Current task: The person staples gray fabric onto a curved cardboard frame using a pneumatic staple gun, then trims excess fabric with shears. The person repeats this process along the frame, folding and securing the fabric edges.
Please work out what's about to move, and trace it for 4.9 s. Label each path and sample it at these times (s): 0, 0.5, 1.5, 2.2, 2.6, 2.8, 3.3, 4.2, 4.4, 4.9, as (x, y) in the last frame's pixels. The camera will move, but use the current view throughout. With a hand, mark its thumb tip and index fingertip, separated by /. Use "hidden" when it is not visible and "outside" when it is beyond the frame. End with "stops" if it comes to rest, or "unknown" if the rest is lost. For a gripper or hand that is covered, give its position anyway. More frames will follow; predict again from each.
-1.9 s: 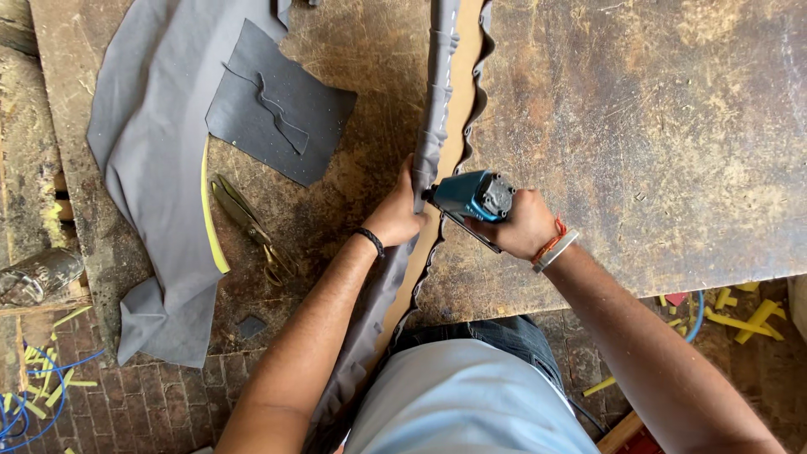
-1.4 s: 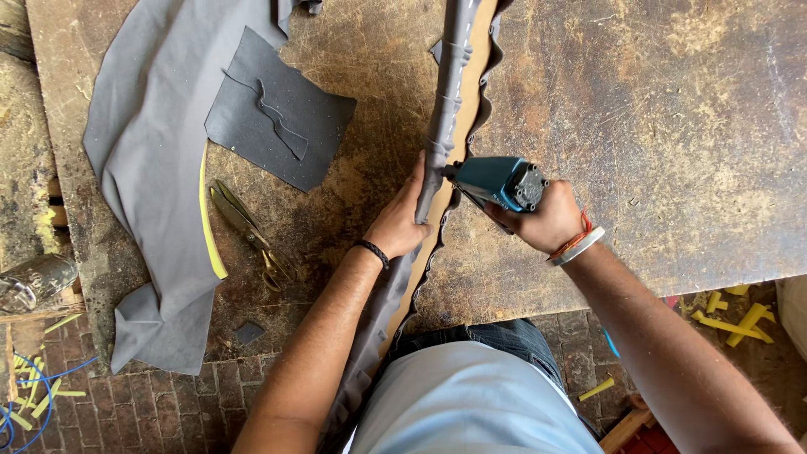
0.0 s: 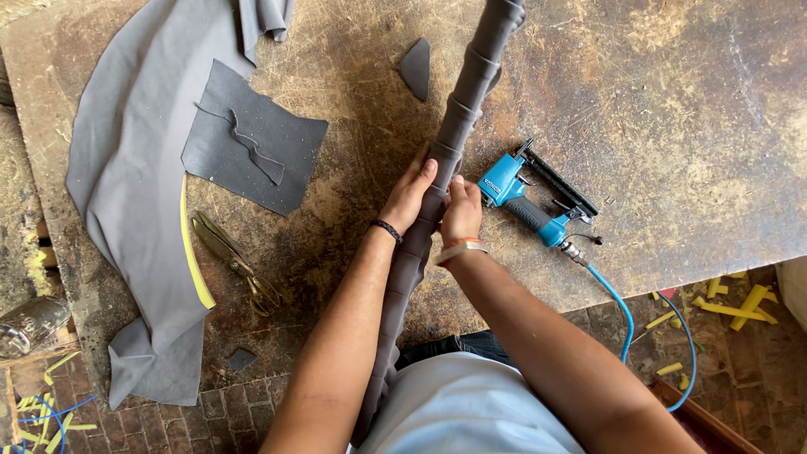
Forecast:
blue pneumatic staple gun: (532, 199) (532, 199) (450, 199) (516, 197) (516, 197) (516, 197) (505, 186) (465, 213) (460, 231) (450, 257)
curved cardboard frame with gray fabric: (435, 195) (412, 185) (412, 170) (428, 148) (429, 149) (428, 145) (434, 139) (432, 138) (436, 138) (441, 147)
left hand: (431, 164)/(427, 143) (406, 205)/(381, 165) (404, 222)/(377, 155) (433, 160)/(408, 120) (400, 217)/(396, 191) (403, 230)/(385, 199) (413, 243)/(398, 187) (410, 245)/(397, 187) (411, 246)/(398, 184) (382, 264)/(387, 236)
right hand: (458, 177)/(447, 183) (421, 157)/(424, 164) (446, 222)/(476, 216) (460, 183)/(448, 190) (431, 199)/(432, 203) (422, 200)/(424, 204) (486, 221)/(509, 173) (459, 236)/(485, 228) (455, 251)/(481, 243) (443, 280)/(471, 271)

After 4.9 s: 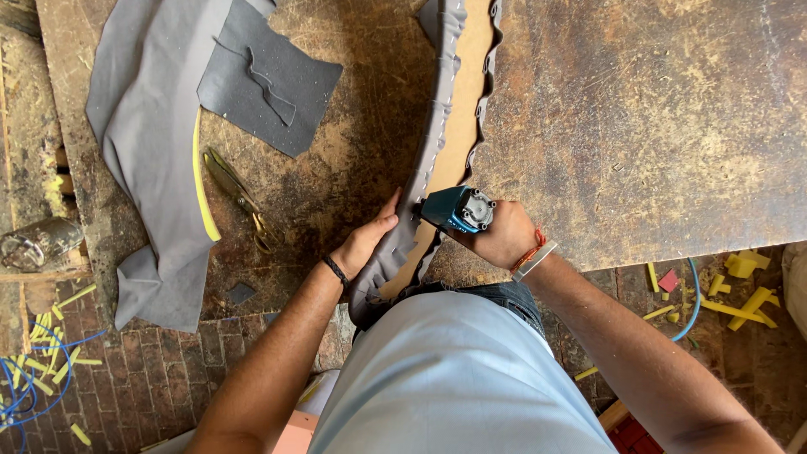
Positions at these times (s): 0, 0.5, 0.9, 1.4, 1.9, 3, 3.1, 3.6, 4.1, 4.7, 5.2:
blue pneumatic staple gun: (459, 211) (458, 221) (448, 242) (438, 252) (412, 266) (427, 264) (445, 258) (424, 244) (569, 151) (618, 157) (618, 157)
curved cardboard frame with gray fabric: (462, 101) (475, 109) (486, 130) (484, 141) (477, 142) (474, 146) (471, 141) (482, 111) (484, 75) (534, 40) (600, 88)
left hand: (391, 213)/(398, 190) (403, 238)/(398, 194) (403, 252)/(411, 191) (394, 252)/(401, 211) (386, 264)/(404, 207) (366, 206)/(396, 215) (369, 209)/(398, 218) (370, 204)/(393, 210) (414, 252)/(401, 232) (392, 246)/(383, 203) (345, 180)/(306, 139)
right hand: (450, 233)/(479, 229) (448, 243)/(475, 239) (439, 262)/(467, 254) (429, 271)/(456, 270) (412, 285)/(443, 281) (425, 283)/(457, 282) (440, 276)/(469, 273) (426, 262)/(461, 255) (566, 177)/(582, 151) (522, 92)/(504, 31) (540, 122)/(550, 106)

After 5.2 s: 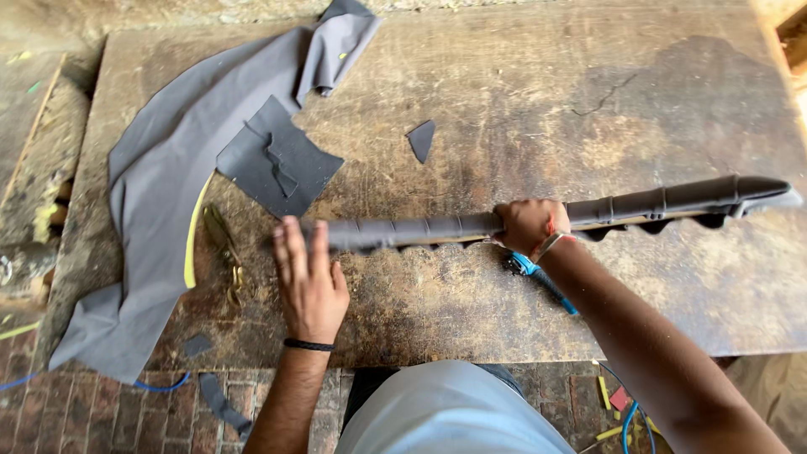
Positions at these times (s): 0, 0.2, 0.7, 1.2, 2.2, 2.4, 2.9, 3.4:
curved cardboard frame with gray fabric: (536, 221) (473, 205) (465, 200) (407, 252) (408, 248) (418, 233) (403, 234) (402, 245)
left hand: (336, 260)/(314, 223) (377, 272)/(351, 230) (422, 286)/(424, 255) (397, 268)/(408, 210) (392, 257)/(394, 226) (447, 178)/(457, 168) (478, 158)/(474, 147) (472, 169)/(474, 143)
right hand: (495, 238)/(504, 227) (483, 215)/(509, 200) (484, 178)/(477, 179) (440, 235)/(418, 227) (494, 144)/(490, 166) (496, 156)/(492, 167) (477, 167)/(475, 168) (505, 299)/(542, 266)

